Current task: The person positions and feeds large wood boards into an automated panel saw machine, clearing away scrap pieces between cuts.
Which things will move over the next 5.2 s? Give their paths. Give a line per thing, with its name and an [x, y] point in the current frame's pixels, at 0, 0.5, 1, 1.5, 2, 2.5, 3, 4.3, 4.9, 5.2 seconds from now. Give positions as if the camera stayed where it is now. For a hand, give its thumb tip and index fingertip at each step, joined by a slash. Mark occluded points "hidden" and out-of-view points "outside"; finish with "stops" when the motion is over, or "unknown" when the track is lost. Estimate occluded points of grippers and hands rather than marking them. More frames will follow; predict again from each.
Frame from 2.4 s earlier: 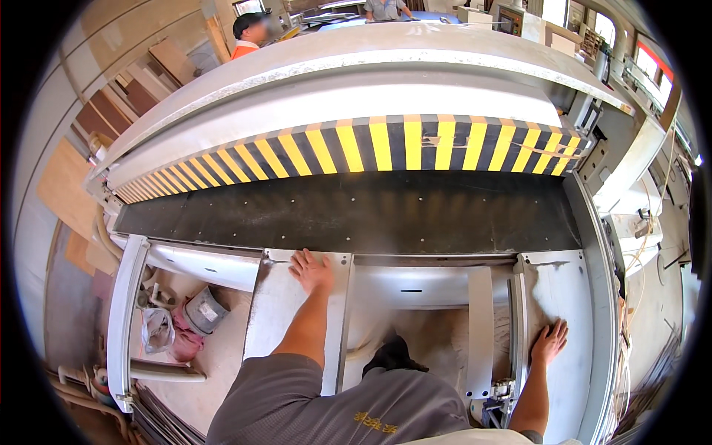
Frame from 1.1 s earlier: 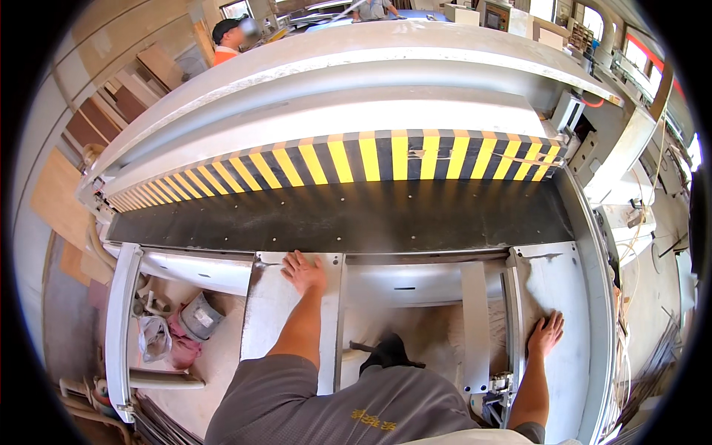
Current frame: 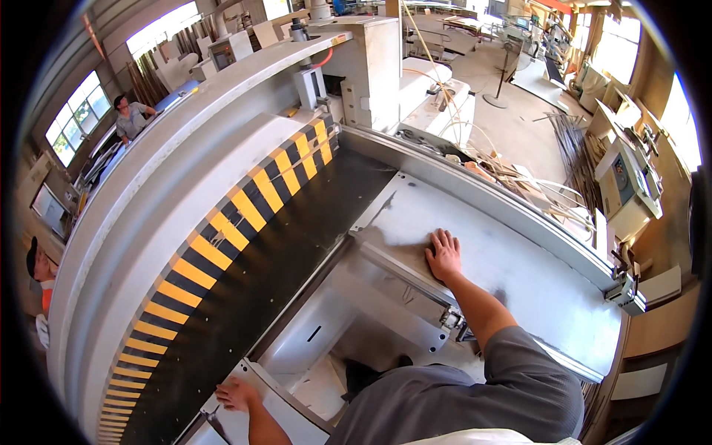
left hand: [232, 376]/[218, 386] [234, 376]/[219, 385] [238, 375]/[221, 384] [236, 375]/[220, 384] [226, 375]/[213, 383] [227, 376]/[210, 384] [229, 374]/[215, 383] [233, 379]/[219, 385] [258, 300]/[244, 289] [264, 246]/[252, 238]

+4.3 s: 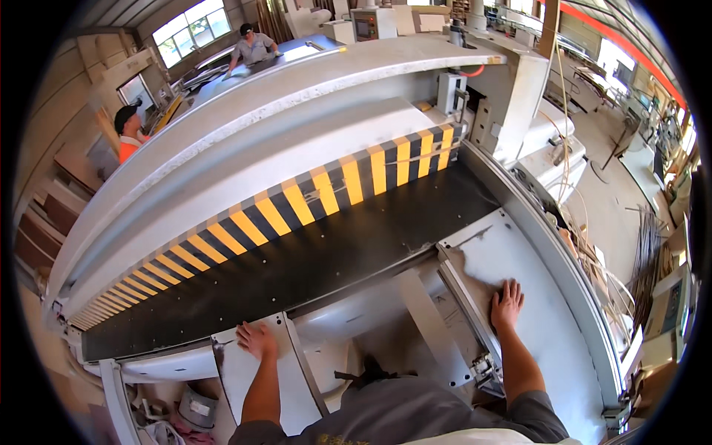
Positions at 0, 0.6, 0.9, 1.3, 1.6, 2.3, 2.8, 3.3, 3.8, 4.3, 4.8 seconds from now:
long thin wood offcut strip: hidden hidden hidden [351, 217] [374, 320] [446, 322] hidden hidden hidden hidden hidden
left hand: [260, 323]/[242, 322] [321, 265]/[313, 251] [349, 220]/[340, 207] [354, 228]/[339, 215] [363, 325]/[360, 318] [420, 442]/outside [396, 366]/[405, 351] [323, 368]/[321, 356] [304, 358]/[300, 342] [306, 338]/[292, 324] [325, 293]/[311, 278]
right hand: [497, 294]/[507, 280] [495, 297]/[506, 284] [496, 303]/[507, 288] [493, 303]/[504, 288] [490, 300]/[504, 283] [500, 389]/[500, 387] unknown

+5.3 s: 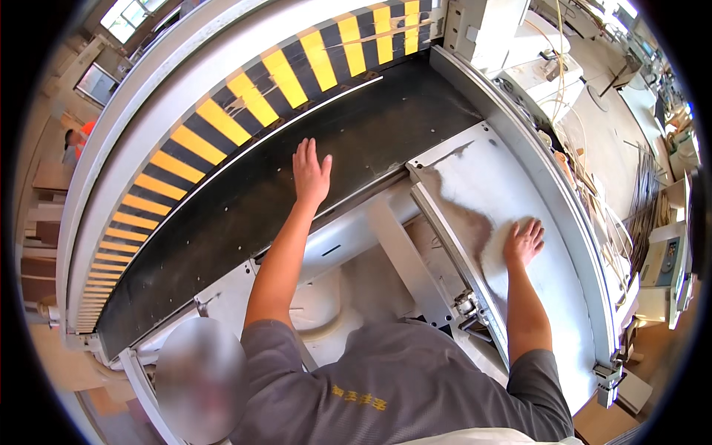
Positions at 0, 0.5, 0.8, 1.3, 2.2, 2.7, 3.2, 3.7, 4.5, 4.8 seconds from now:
large black TRX-printed board: [225, 159] [265, 135] [278, 129] [285, 131] [261, 156] [217, 227] [196, 254] [196, 269] [211, 272] [206, 282]
left hand: [329, 156]/[313, 139] [376, 104]/[357, 92] [381, 92]/[360, 82] [385, 117]/[363, 103] [330, 137]/[304, 133] [260, 310]/[241, 295] [198, 273]/[184, 274] [229, 277]/[210, 272] [291, 294]/[265, 280] [298, 301]/[271, 285]
right hand: [518, 224]/[536, 219] [517, 232]/[536, 224] [516, 234]/[535, 226] [516, 232]/[536, 224] [516, 225]/[535, 218] [523, 222]/[540, 217] [520, 215]/[537, 211] [525, 216]/[545, 213] [532, 221]/[540, 215] [374, 302]/[368, 305]

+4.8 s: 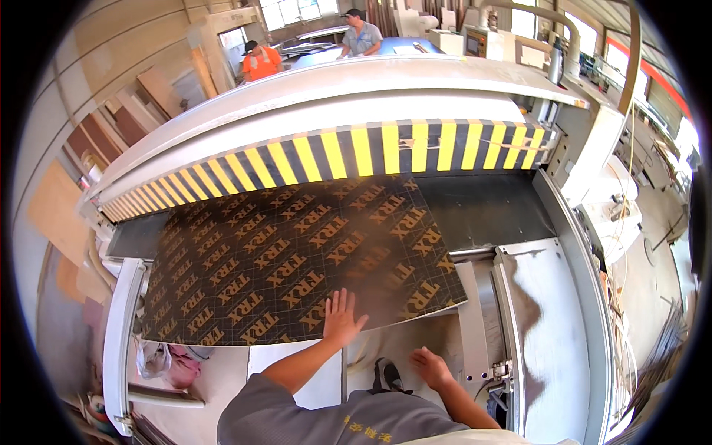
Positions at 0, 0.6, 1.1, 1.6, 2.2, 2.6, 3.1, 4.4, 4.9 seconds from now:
large black TRX-printed board: [295, 256] [281, 260] [301, 264] [349, 264] [347, 261] [329, 257] [345, 222] [378, 186] [381, 186]
left hand: [364, 316]/[348, 293] [298, 320]/[284, 304] [314, 333]/[303, 316] [312, 340]/[298, 322] [334, 321]/[321, 303] [310, 319]/[303, 301] [331, 290]/[320, 270] [370, 202]/[357, 185] [372, 200]/[359, 185]
right hand: [424, 347]/[414, 351] [414, 322]/[411, 321] [448, 335]/[445, 332] [514, 323]/[513, 325] [460, 307]/[478, 289] [469, 302]/[486, 284] [477, 264]/[492, 247] [511, 290]/[532, 287] [510, 288]/[531, 286]

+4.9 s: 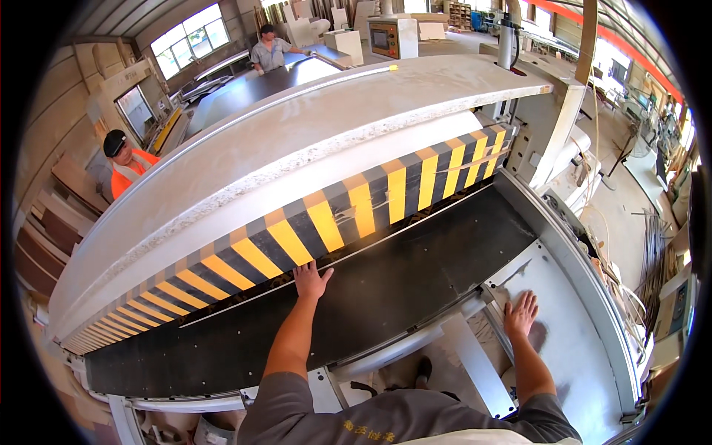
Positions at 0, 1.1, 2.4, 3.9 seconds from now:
large black TRX-printed board: [339, 254] [348, 240] [335, 249] hidden
left hand: [333, 269]/[311, 255] [350, 253]/[327, 241] [350, 331]/[341, 316] [328, 372]/[318, 350]
right hand: [510, 304]/[529, 292] [508, 300]/[527, 290] [516, 304]/[528, 287] [548, 313]/[560, 298]

